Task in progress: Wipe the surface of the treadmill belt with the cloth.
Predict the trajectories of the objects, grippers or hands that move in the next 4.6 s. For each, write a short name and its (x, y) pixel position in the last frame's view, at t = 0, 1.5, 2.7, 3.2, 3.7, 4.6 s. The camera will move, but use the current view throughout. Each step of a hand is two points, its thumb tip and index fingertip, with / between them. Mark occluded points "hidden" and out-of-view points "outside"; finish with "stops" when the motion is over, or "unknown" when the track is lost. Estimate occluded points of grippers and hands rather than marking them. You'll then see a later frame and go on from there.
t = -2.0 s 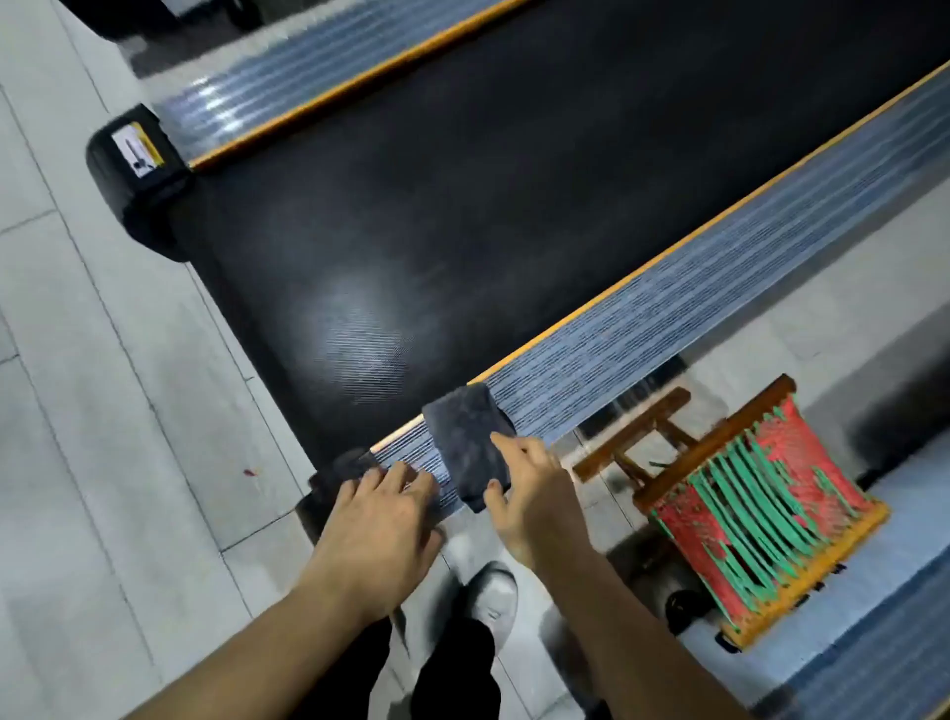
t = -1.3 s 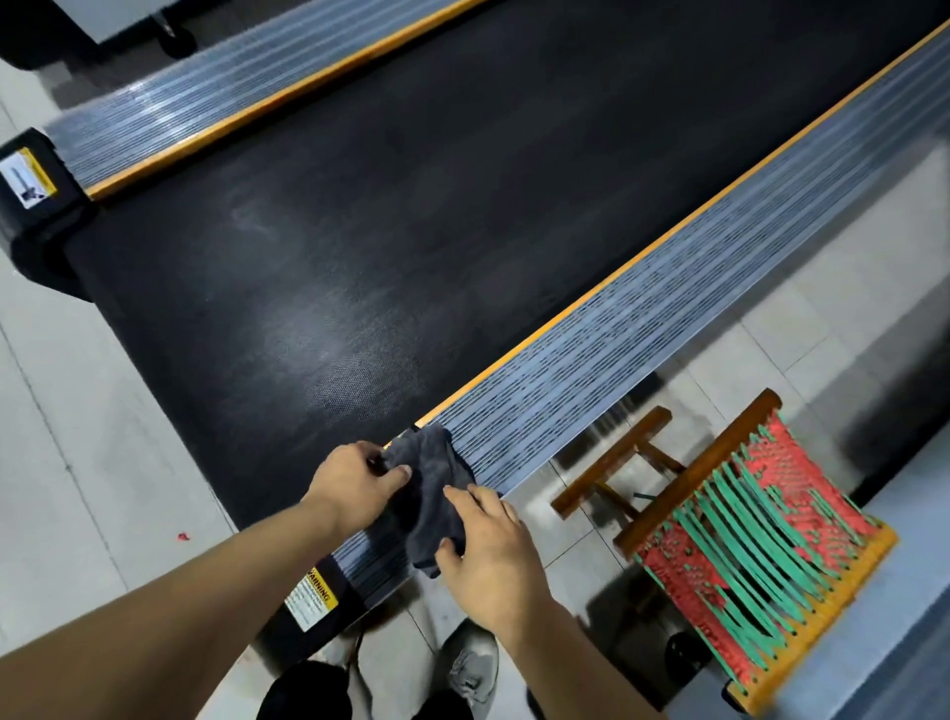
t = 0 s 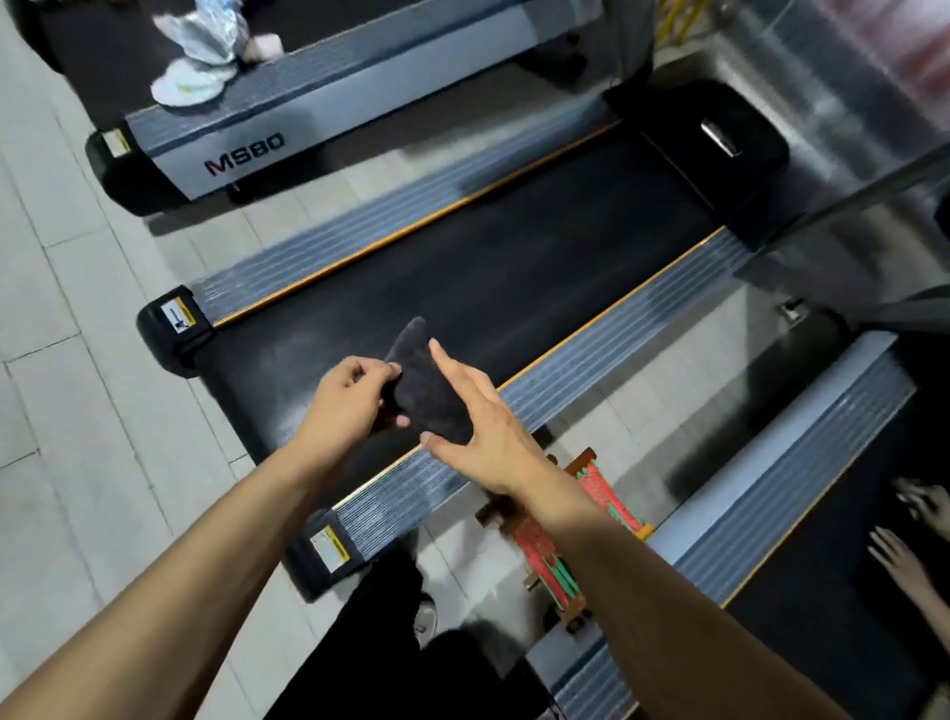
dark gray cloth: (426, 389) (471, 267) (624, 200) (638, 138) (623, 148) (598, 154)
left hand: (396, 364)/(396, 372) (447, 265)/(452, 275) (595, 210)/(591, 193) (593, 201)/(590, 182) (608, 194)/(601, 176) (608, 196)/(597, 178)
right hand: (428, 432)/(439, 341) (487, 288)/(463, 248) (619, 208)/(630, 187) (632, 151)/(644, 131) (621, 158)/(626, 143) (607, 163)/(600, 152)

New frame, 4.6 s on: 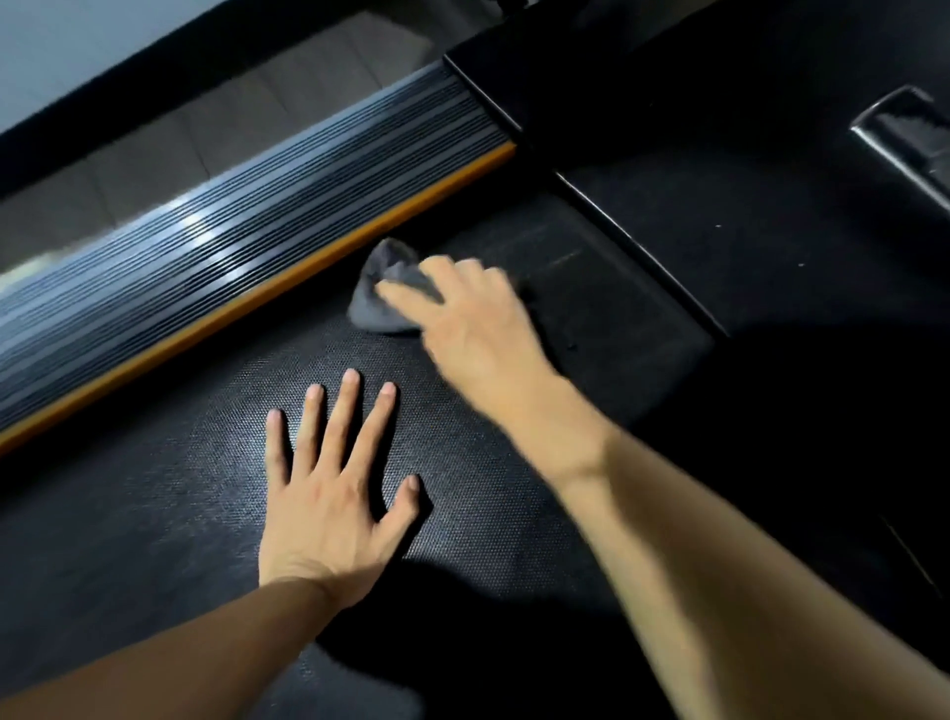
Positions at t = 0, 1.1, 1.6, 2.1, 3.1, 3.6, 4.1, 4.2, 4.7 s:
dark gray cloth: (392, 291) (598, 307) (590, 356) (652, 404) (815, 540) (801, 572) (548, 602) (726, 535) (489, 549)
left hand: (414, 477)/(387, 391) (416, 474)/(388, 387) (417, 473)/(385, 388) (415, 476)/(384, 392) (414, 472)/(381, 393) (412, 472)/(381, 392) (413, 477)/(380, 391) (411, 475)/(379, 393) (381, 502)/(373, 405)
right hand: (436, 321)/(405, 280) (607, 362)/(601, 300) (619, 416)/(605, 349) (657, 461)/(660, 394) (788, 598)/(821, 528) (769, 615)/(810, 568) (560, 659)/(552, 599) (715, 583)/(731, 541) (511, 610)/(501, 543)

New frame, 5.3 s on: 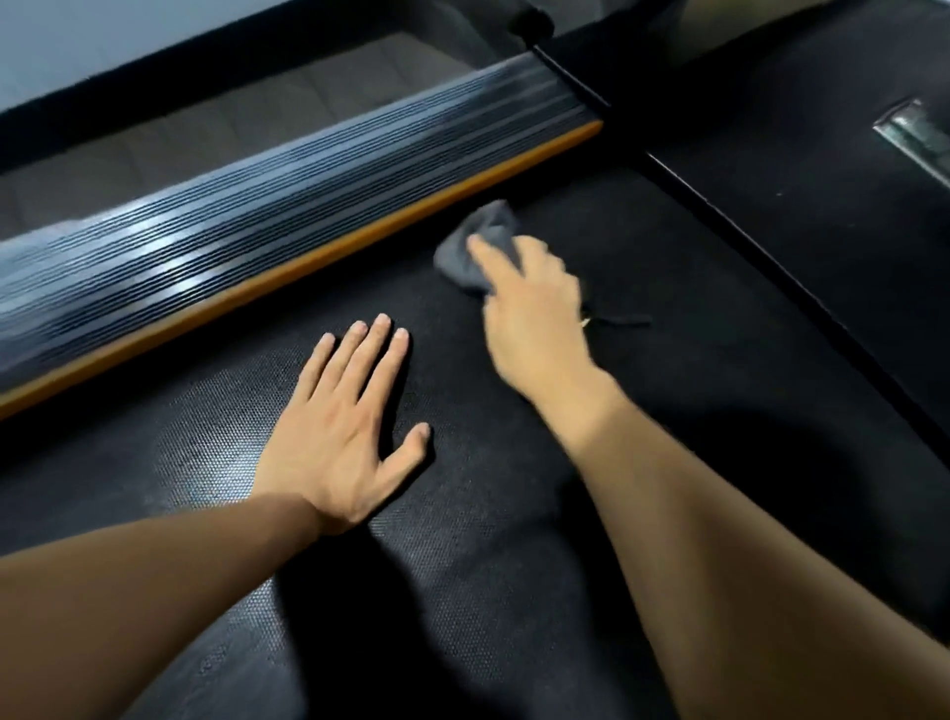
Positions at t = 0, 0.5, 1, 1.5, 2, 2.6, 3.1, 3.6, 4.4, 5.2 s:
dark gray cloth: (478, 249) (448, 277) (447, 347) (494, 385) (597, 400) (648, 494) (769, 509) (851, 510) (714, 576) (398, 318)
left hand: (423, 424)/(398, 334) (424, 424)/(395, 334) (424, 426)/(392, 332) (423, 423)/(394, 330) (423, 425)/(395, 332) (425, 425)/(393, 332) (513, 679)/(505, 559) (511, 679)/(503, 560) (508, 681)/(496, 560) (279, 584)/(256, 479)
right hand: (491, 300)/(481, 239) (473, 330)/(458, 262) (471, 404)/(453, 334) (514, 452)/(506, 377) (610, 458)/(602, 401) (654, 572)/(650, 487) (791, 573)/(800, 491) (862, 568)/(865, 488) (721, 655)/(732, 568) (426, 376)/(406, 302)

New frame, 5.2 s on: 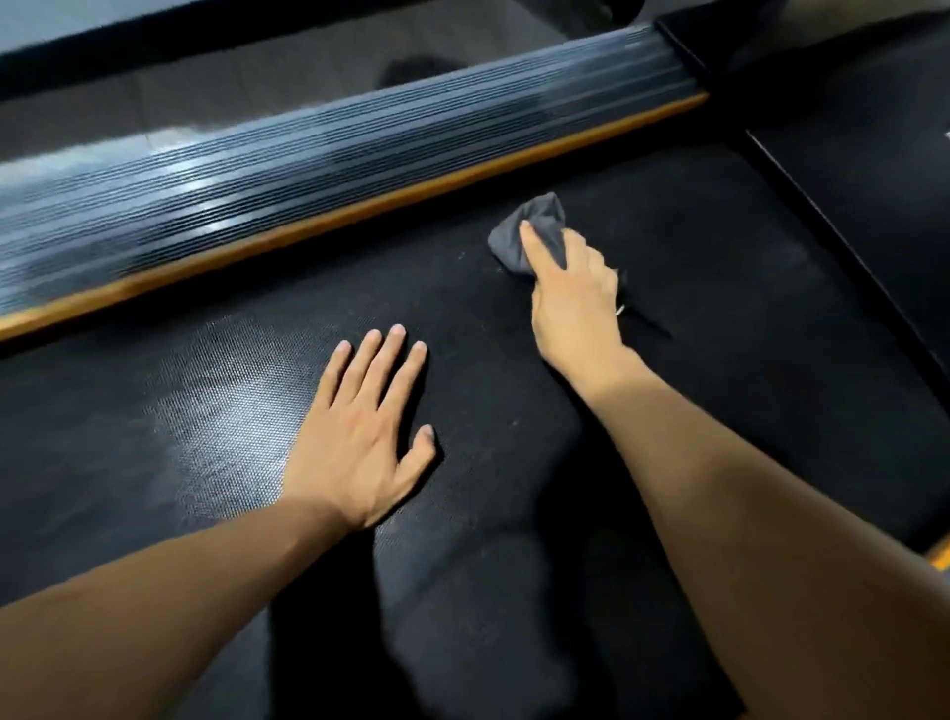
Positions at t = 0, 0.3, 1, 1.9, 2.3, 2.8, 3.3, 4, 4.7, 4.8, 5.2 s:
dark gray cloth: (530, 238) (433, 267) (567, 226) (475, 381) (635, 340) (585, 450) (560, 528) (734, 510) (482, 544) (418, 527) (371, 280)
left hand: (427, 426)/(413, 346) (426, 430)/(410, 349) (427, 426)/(412, 344) (422, 406)/(413, 343) (428, 411)/(411, 343) (404, 563)/(381, 479) (397, 579)/(377, 494) (400, 580)/(378, 493) (261, 576)/(243, 483) (182, 563)/(172, 470) (171, 547)/(165, 462)
right hand: (543, 290)/(539, 225) (473, 306)/(437, 259) (575, 280)/(577, 220) (490, 431)/(486, 369) (649, 386)/(649, 327) (602, 507)/(602, 441) (597, 593)/(577, 517) (734, 568)/(751, 493) (484, 605)/(481, 537) (433, 580)/(421, 514) (375, 320)/(378, 263)

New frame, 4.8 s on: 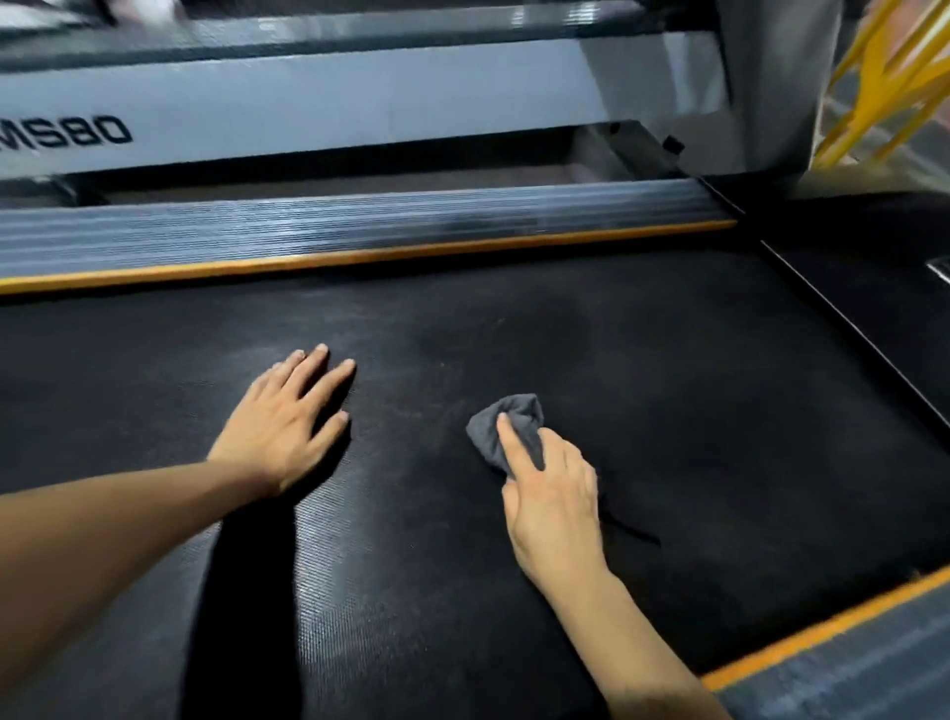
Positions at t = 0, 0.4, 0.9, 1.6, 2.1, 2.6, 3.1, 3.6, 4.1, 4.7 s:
dark gray cloth: (506, 434) (493, 282) (504, 285) (525, 327) (544, 361) (493, 404) (415, 480) (401, 551) (631, 521) (623, 519)
left hand: (345, 413)/(346, 363) (338, 403)/(347, 352) (339, 403)/(347, 349) (341, 404)/(325, 342) (342, 404)/(327, 341) (342, 406)/(327, 343) (338, 433)/(315, 384) (347, 586)/(344, 507) stops
right hand: (509, 483)/(511, 421) (490, 308)/(499, 274) (500, 315)/(506, 277) (516, 364)/(528, 318) (535, 400)/(548, 352) (504, 461)/(504, 404) (442, 531)/(427, 467) (416, 615)/(416, 536) (631, 566)/(637, 505) (622, 573)/(625, 497)

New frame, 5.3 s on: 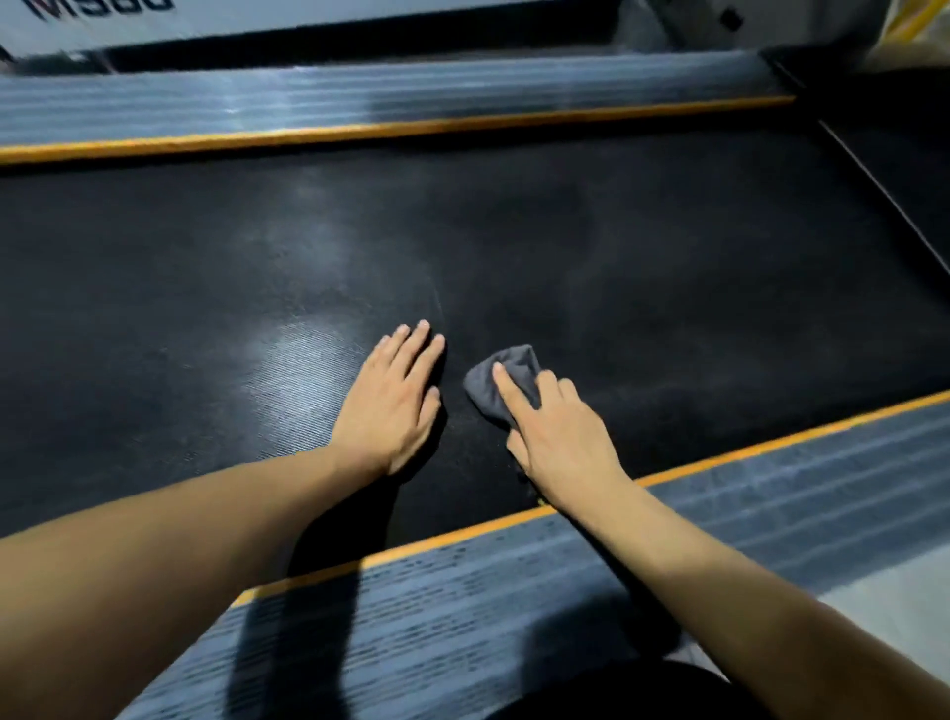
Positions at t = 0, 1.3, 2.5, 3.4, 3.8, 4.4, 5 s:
dark gray cloth: (503, 386) (388, 164) (327, 243) (495, 265) (484, 265) (486, 270) (503, 316)
left hand: (433, 389)/(433, 342) (282, 270)/(265, 225) (258, 269)/(250, 229) (261, 267)/(250, 233) (258, 403)/(250, 351) (255, 399)/(237, 346) (252, 398)/(236, 345)
right hand: (522, 444)/(511, 374) (397, 188)/(393, 154) (341, 283)/(335, 238) (491, 304)/(499, 255) (472, 304)/(485, 260) (490, 311)/(494, 264) (494, 362)/(509, 311)

